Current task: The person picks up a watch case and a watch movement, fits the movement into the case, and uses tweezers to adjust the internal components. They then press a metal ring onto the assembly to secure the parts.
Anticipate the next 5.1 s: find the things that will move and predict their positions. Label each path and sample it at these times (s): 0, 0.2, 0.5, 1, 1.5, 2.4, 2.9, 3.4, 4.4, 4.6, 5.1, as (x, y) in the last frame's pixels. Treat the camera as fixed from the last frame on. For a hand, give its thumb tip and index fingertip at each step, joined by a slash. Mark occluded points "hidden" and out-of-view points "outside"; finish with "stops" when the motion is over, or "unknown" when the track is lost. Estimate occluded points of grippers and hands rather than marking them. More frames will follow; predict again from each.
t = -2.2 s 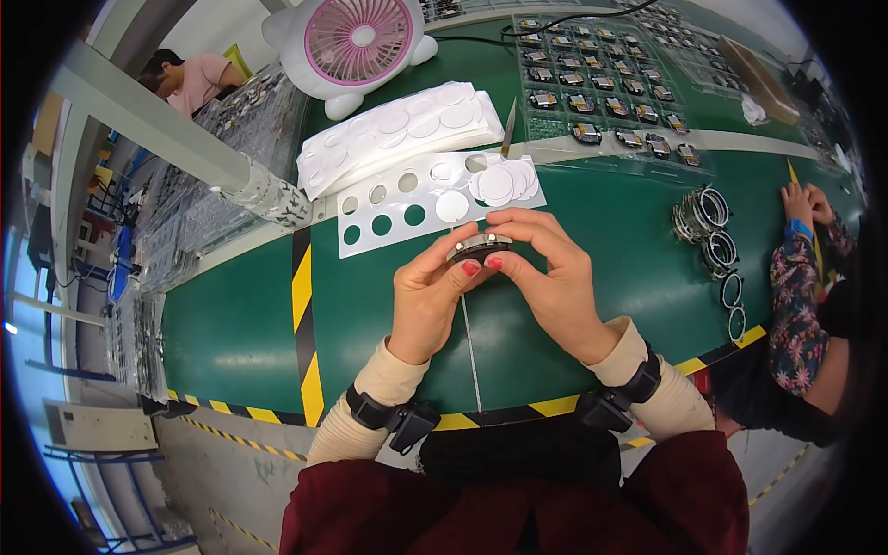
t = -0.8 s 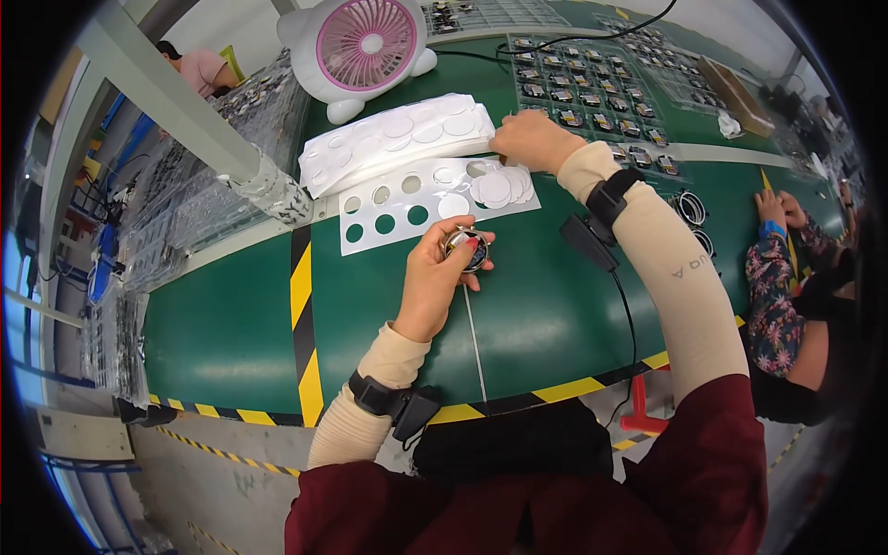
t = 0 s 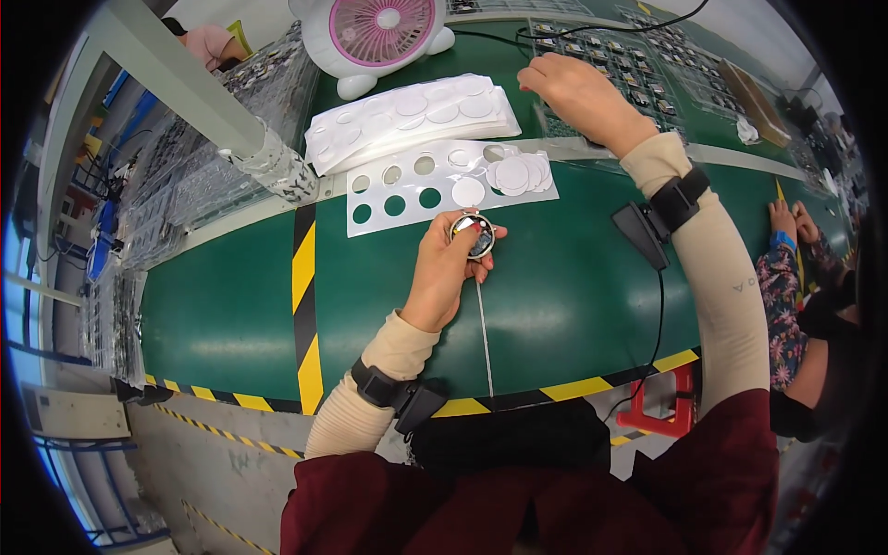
watch assembly with silver case: (472, 236) (471, 235) (468, 234) (473, 231) (495, 257) (498, 266) (503, 266) (497, 251) (502, 266) (500, 266) (507, 252)
metal tweezers with yellow band: hidden hidden hidden (549, 120) (532, 250) (523, 269) (530, 256) (532, 258) (524, 288) (523, 289) (529, 276)
left hand: (472, 227)/(477, 216) (471, 225)/(477, 215) (467, 223)/(473, 212) (474, 224)/(480, 210) (500, 247)/(505, 242) (508, 260)/(503, 258) (509, 265)/(501, 260) (504, 250)/(508, 248) (501, 259)/(497, 257) (497, 260)/(495, 258) (506, 252)/(500, 236)
right hand: (542, 97)/(533, 92) (552, 103)/(537, 97) (535, 143)/(526, 137) (577, 93)/(561, 88) (523, 247)/(522, 234) (520, 254)/(525, 244) (527, 258)/(527, 243) (523, 260)/(522, 230) (510, 285)/(516, 233) (509, 290)/(516, 236) (509, 281)/(519, 228)

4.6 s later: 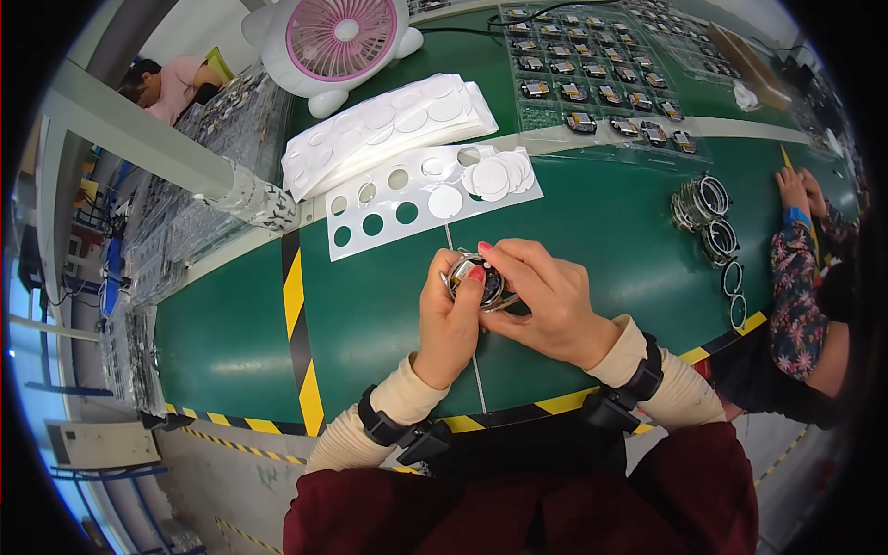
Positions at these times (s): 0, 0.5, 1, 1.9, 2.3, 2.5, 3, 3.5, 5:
watch assembly with silver case: (477, 280) (483, 265) (487, 257) (497, 261) (501, 274) stops
metal tweezers with yellow band: (506, 301) (511, 288) (540, 234) (538, 239) (543, 252) (540, 250) (544, 248) (540, 242) (547, 254)
left hand: (475, 274)/(473, 272) (482, 264)/(476, 247) (473, 259)/(473, 215) (492, 275)/(491, 235) (494, 288)/(493, 244) (492, 284)/(491, 241) (496, 290)/(489, 244) (507, 293)/(494, 248) (501, 287)/(498, 246)
right hand: (491, 303)/(487, 250) (489, 295)/(489, 240) (502, 259)/(488, 237) (502, 266)/(494, 254) (506, 277)/(499, 265) (504, 276)/(496, 261) (508, 272)/(494, 260) (503, 275)/(496, 266) (505, 271)/(495, 255)

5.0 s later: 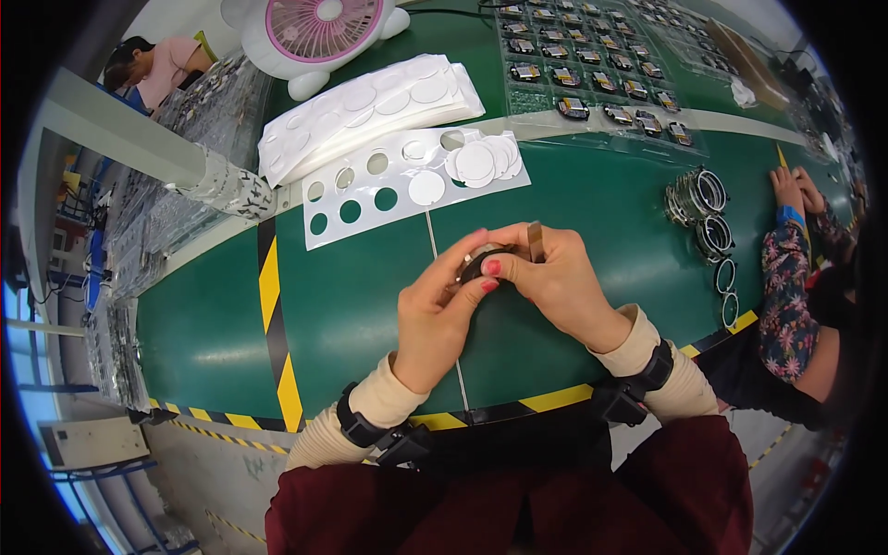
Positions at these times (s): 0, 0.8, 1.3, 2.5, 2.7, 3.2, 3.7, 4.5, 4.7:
watch assembly with silver case: (484, 262) (488, 261) (496, 292) (477, 254) (471, 252) (468, 266) (455, 254) (478, 259) (482, 266)
metal tweezers with yellow band: (536, 246) (530, 233) (534, 268) (522, 245) (516, 258) (520, 243) stops
left hand: (486, 280)/(484, 236) (488, 282)/(476, 229) (480, 302)/(480, 254) (471, 259)/(469, 216) (463, 252)/(471, 215) (441, 251)/(481, 232) (445, 254)/(478, 234) (474, 275)/(478, 221) (483, 279)/(481, 225)
right hand: (491, 263)/(480, 245) (492, 268)/(478, 250) (489, 299)/(481, 278) (488, 262)/(469, 229) (487, 267)/(468, 223) (495, 247)/(476, 219) (481, 263)/(479, 240) (492, 265)/(478, 248) (492, 269)/(478, 255)

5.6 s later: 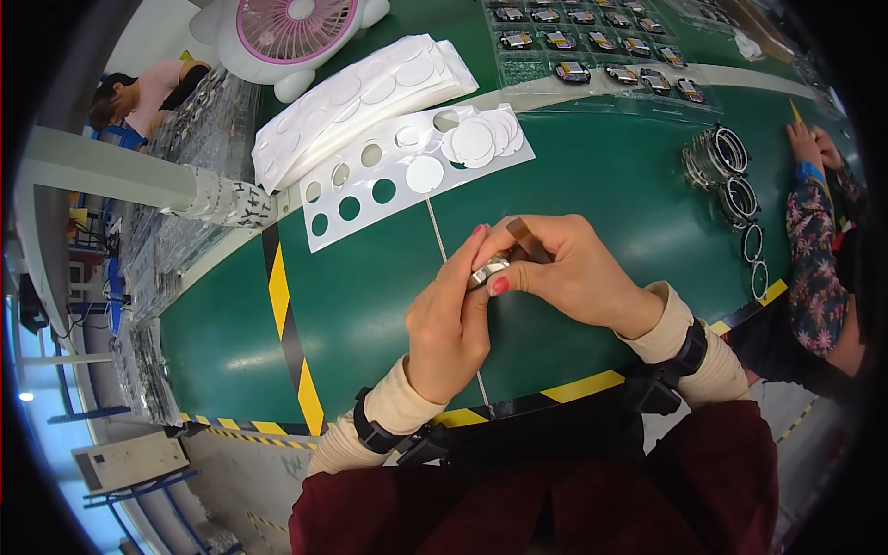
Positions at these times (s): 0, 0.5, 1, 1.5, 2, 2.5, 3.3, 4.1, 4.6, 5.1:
watch assembly with silver case: (488, 271) (487, 264) (492, 260) (474, 242) (468, 231) (435, 229) (443, 234) (464, 250) (457, 245) (448, 238)
metal tweezers with yellow band: (529, 241) (526, 245) (522, 226) (528, 211) (593, 192) (607, 205) (541, 228) (534, 262) (539, 261) (542, 240)
left hand: (484, 277)/(475, 231) (484, 279)/(475, 231) (494, 267)/(496, 227) (449, 237)/(477, 213) (464, 240)/(476, 240) (442, 234)/(448, 213) (436, 229)/(444, 210) (460, 244)/(466, 215) (441, 228)/(461, 217) (439, 226)/(443, 214)
right hand: (499, 277)/(482, 262) (492, 274)/(480, 264) (493, 254)/(480, 240) (505, 227)/(489, 201) (553, 165)/(528, 177) (619, 143)/(564, 182) (514, 234)/(514, 214) (508, 267)/(507, 256) (510, 269)/(510, 258) (525, 256)/(530, 236)

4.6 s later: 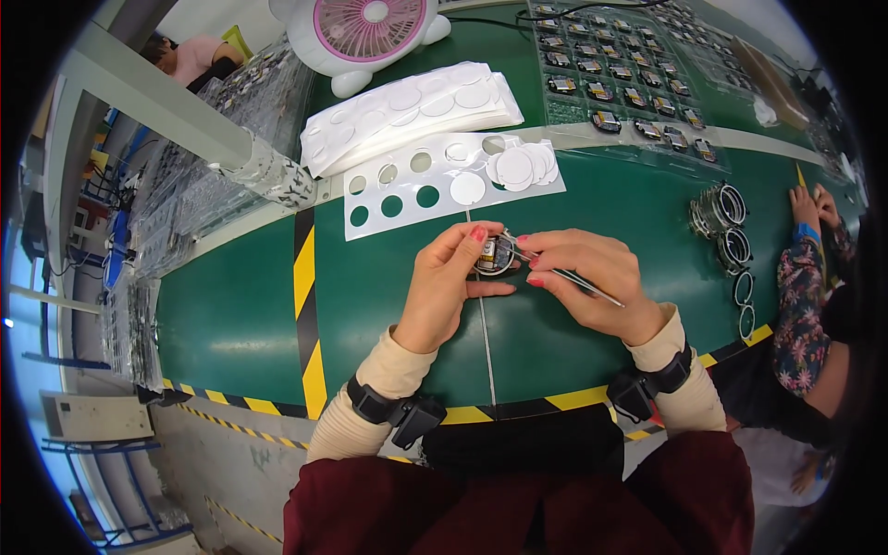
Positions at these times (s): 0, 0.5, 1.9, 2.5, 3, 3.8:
watch assembly with silver case: (493, 253) (484, 246) (508, 266) (505, 212) (534, 167) (574, 105)
metal tweezers with yellow band: (565, 273) (571, 255) (544, 251) (556, 210) (583, 269) hidden
black watch movement: (605, 121) (605, 121) (605, 121) (605, 121) (605, 121) (619, 133)
left hand: (481, 236)/(499, 230) (478, 234)/(482, 225) (506, 269)/(506, 243) (514, 210)/(507, 186) (580, 106)/(576, 93) (625, 137)/(618, 128)
right hand: (539, 278)/(542, 267) (553, 268)/(562, 251) (532, 259)/(518, 239) (546, 226)/(550, 209) (585, 231)/(593, 218) (671, 283)/(679, 267)

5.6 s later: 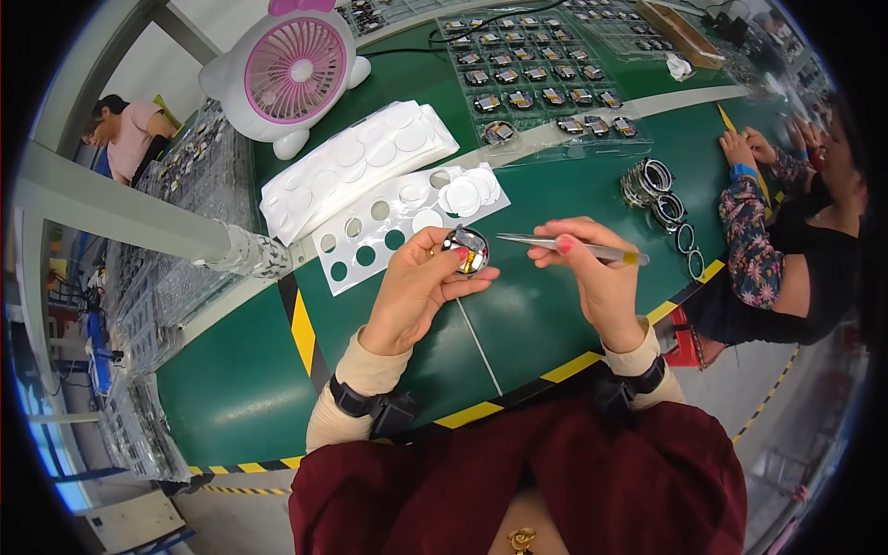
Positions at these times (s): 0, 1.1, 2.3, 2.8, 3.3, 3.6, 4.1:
metal tweezers with yellow band: (574, 247) (530, 252) (640, 307) (518, 311) (523, 262) (510, 296) (481, 263)
black watch movement: (466, 251) (477, 249) (502, 269) (478, 302) (462, 297) (454, 299) (440, 294)
silver watch case ring: (695, 264) (695, 264) (644, 283) (510, 242) (504, 251) (466, 279) (454, 285)
left hand: (462, 248)/(467, 241) (470, 249)/(472, 243) (499, 271)/(506, 263) (476, 304)/(486, 294) (461, 284)/(467, 260) (461, 291)/(468, 251) (462, 302)/(457, 251)
right hand: (563, 234)/(547, 224) (494, 262)/(493, 241) (642, 304)/(643, 296) (497, 322)/(497, 294) (521, 270)/(518, 257) (481, 297)/(470, 285) (458, 280)/(452, 285)

